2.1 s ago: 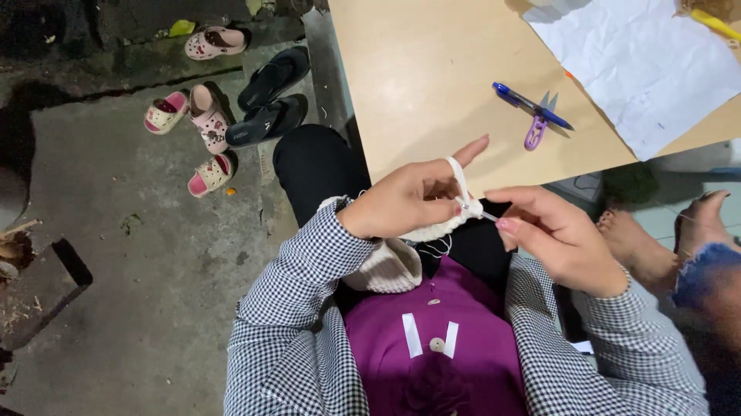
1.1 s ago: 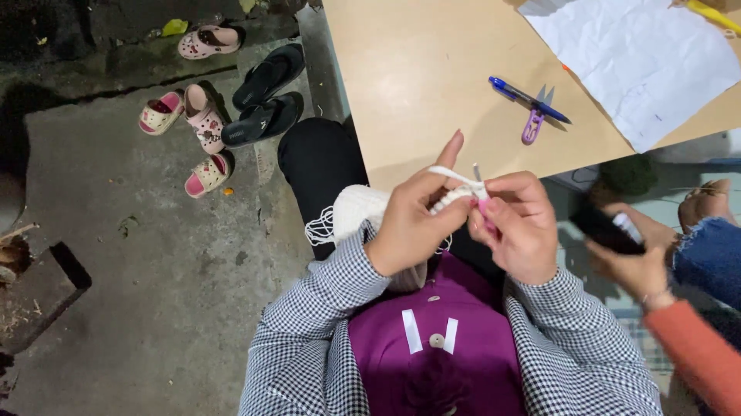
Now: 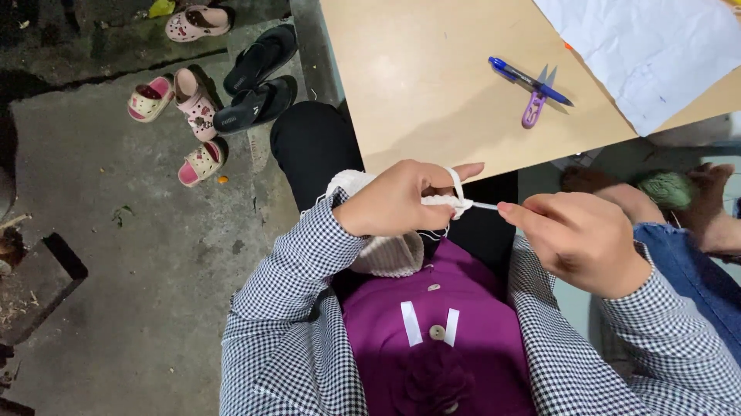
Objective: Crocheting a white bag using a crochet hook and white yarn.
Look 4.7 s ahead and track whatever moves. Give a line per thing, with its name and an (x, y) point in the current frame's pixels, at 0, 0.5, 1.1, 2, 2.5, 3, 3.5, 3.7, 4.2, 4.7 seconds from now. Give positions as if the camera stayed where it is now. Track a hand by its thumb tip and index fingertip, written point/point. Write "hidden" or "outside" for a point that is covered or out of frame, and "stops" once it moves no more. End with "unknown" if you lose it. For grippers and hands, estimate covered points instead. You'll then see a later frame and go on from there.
white crocheted bag: (389, 245) (391, 247) (383, 238) (393, 221) (392, 236) (390, 230) stops
pink crochet hook: (500, 208) (513, 216) (450, 159) (470, 102) (451, 115) (437, 122) (455, 132) (454, 132) (455, 156) (438, 163)
left hand: (449, 218)/(444, 218) (456, 211)/(481, 193) (433, 182)/(434, 159) (381, 98)/(420, 94) (378, 118)/(411, 92) (350, 118)/(395, 99) (369, 124)/(412, 106) (371, 121)/(410, 103) (389, 149)/(425, 92) (404, 155)/(391, 188)
right hand: (540, 208)/(504, 205) (512, 221)/(495, 195) (455, 164)/(432, 133) (438, 151)/(451, 146) (415, 140)/(407, 143) (436, 137)/(422, 155) (416, 150)/(409, 159) (422, 155)/(416, 166) (453, 165)/(445, 128) (441, 167)/(443, 154)

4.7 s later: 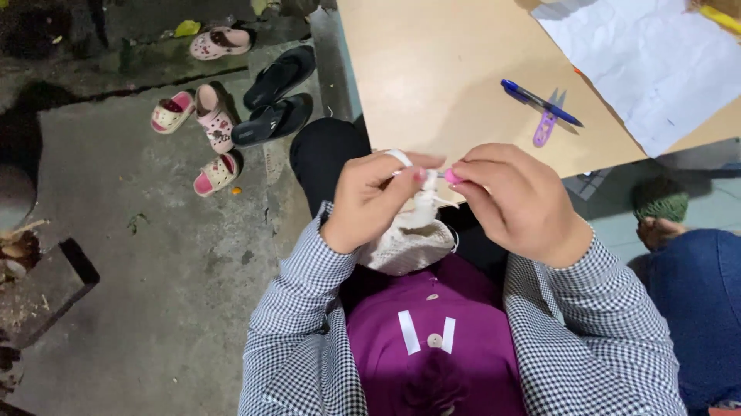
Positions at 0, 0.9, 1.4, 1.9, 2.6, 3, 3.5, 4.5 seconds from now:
white crocheted bag: (411, 237) (425, 224) (421, 223) (421, 225) (426, 226) (426, 226) (426, 227) (425, 236)
pink crochet hook: (454, 177) (479, 101) (475, 99) (482, 109) (497, 127) (498, 132) (498, 129) (477, 174)
purple thread snips: (548, 120) (552, 102) (522, 151) (474, 161) (473, 159) (475, 166) (534, 201) (462, 145)
left hand: (421, 168)/(408, 200) (405, 121)/(429, 130) (399, 116)/(423, 132) (402, 120)/(427, 139) (412, 126)/(436, 151) (412, 123)/(437, 152) (408, 131)/(436, 146) (446, 185)/(457, 158)
right hand: (456, 180)/(459, 169) (549, 119)/(559, 111) (535, 152)/(519, 142) (465, 162)/(474, 149) (462, 165)/(471, 160) (461, 166)/(469, 162) (515, 166)/(508, 167) (486, 170)/(465, 146)

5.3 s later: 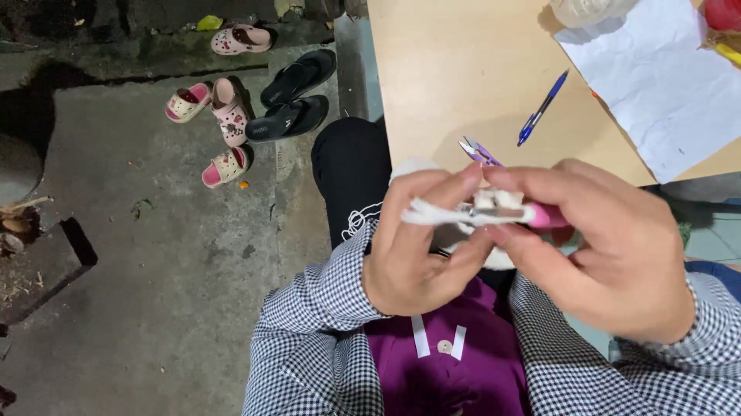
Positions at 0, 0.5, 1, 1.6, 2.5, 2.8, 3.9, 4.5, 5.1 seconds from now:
white crocheted bag: (469, 231) (437, 257) (420, 239) (417, 247) (423, 247) (414, 237) (423, 251) (419, 260) (422, 254)
pink crochet hook: (540, 215) (481, 219) (486, 150) (497, 177) (525, 210) hidden hidden (526, 217) (516, 208)
left hand: (488, 220)/(467, 176) (444, 246)/(437, 210) (467, 170)/(458, 131) (469, 198)/(478, 135) (474, 212)/(484, 171) (480, 210)/(481, 166) (469, 211)/(481, 168) (462, 200)/(493, 156) (472, 212)/(486, 202)
right hand: (501, 227)/(499, 176) (466, 239)/(455, 198) (492, 149)/(487, 126) (499, 182)/(480, 171) (533, 209)/(489, 197) (524, 219)/(489, 193) (520, 209)/(490, 191) (531, 225)/(492, 195) (520, 212)/(498, 187)

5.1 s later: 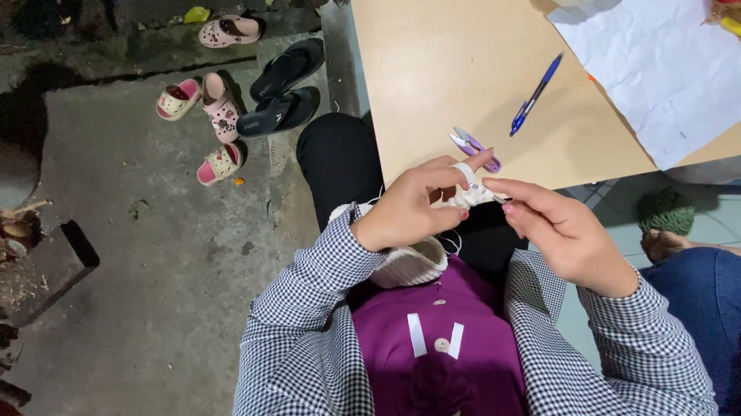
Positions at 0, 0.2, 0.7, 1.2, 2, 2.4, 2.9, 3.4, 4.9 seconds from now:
pink crochet hook: (507, 207) (506, 206) (494, 195) (509, 203) (522, 224) (471, 164) (426, 189) (479, 206) (449, 202)
left hand: (461, 212)/(474, 202) (470, 204)/(499, 156) (473, 195)/(474, 181) (467, 209)/(449, 205) (462, 223)/(484, 212) (446, 181)/(452, 141) (412, 211)/(392, 150) (417, 213)/(396, 218) (424, 213)/(413, 207)
right hand: (511, 211)/(488, 185) (509, 216)/(486, 179) (496, 196)/(494, 167) (523, 211)/(513, 199) (523, 228)/(511, 212) (472, 167)/(454, 134) (445, 199)/(421, 186) (483, 199)/(429, 201) (446, 208)/(445, 189)

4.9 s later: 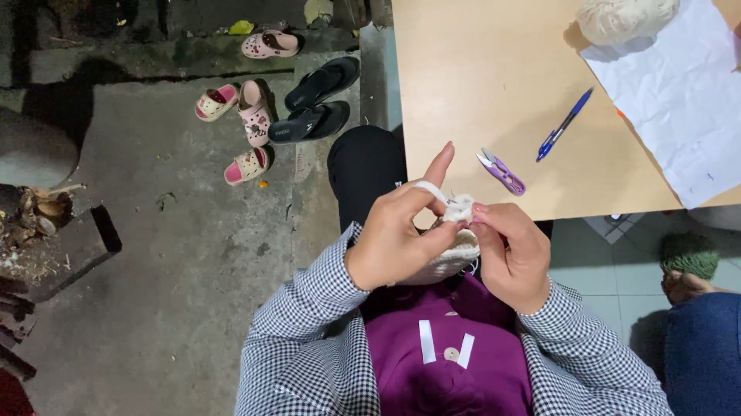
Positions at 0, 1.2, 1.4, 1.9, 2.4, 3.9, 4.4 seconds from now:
pink crochet hook: (477, 215) (474, 212) (474, 214) (529, 225) (520, 223) (521, 222) (519, 241)
left hand: (454, 222)/(444, 215) (462, 227)/(451, 216) (459, 234)/(447, 221) (452, 218)/(434, 211) (481, 230)/(489, 224) (477, 229)/(475, 223) (463, 243)/(466, 242)
right hand: (473, 221)/(474, 202) (485, 228)/(475, 203) (488, 230)/(474, 206) (531, 215)/(481, 207) (525, 231)/(499, 208) (551, 235)/(527, 223) (552, 245)/(522, 239)

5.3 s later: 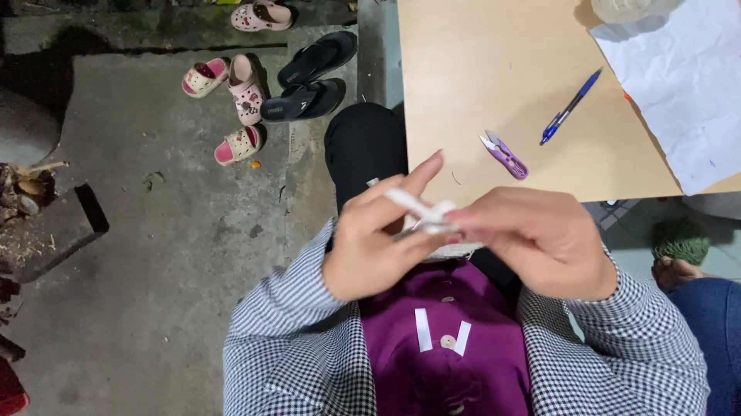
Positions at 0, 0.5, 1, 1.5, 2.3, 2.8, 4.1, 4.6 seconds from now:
white crocheted bag: (440, 240) (384, 230) (418, 237) (418, 257) stops
pink crochet hook: (454, 226) (441, 227) (494, 195) (496, 213) (530, 219) (520, 218) (472, 207) (478, 208)
left hand: (454, 235)/(434, 162) (444, 245)/(420, 177) (483, 204)/(475, 144) (462, 221)/(468, 171) (451, 211)/(467, 198) (456, 209)/(458, 181) (460, 211)/(450, 203) (453, 205)/(475, 160)
right hand: (478, 228)/(452, 221) (455, 237)/(441, 224) (497, 201)/(489, 179) (500, 220)/(491, 200) (534, 211)/(481, 206) (519, 223)/(477, 195) (469, 211)/(474, 183) (473, 210)/(476, 186)

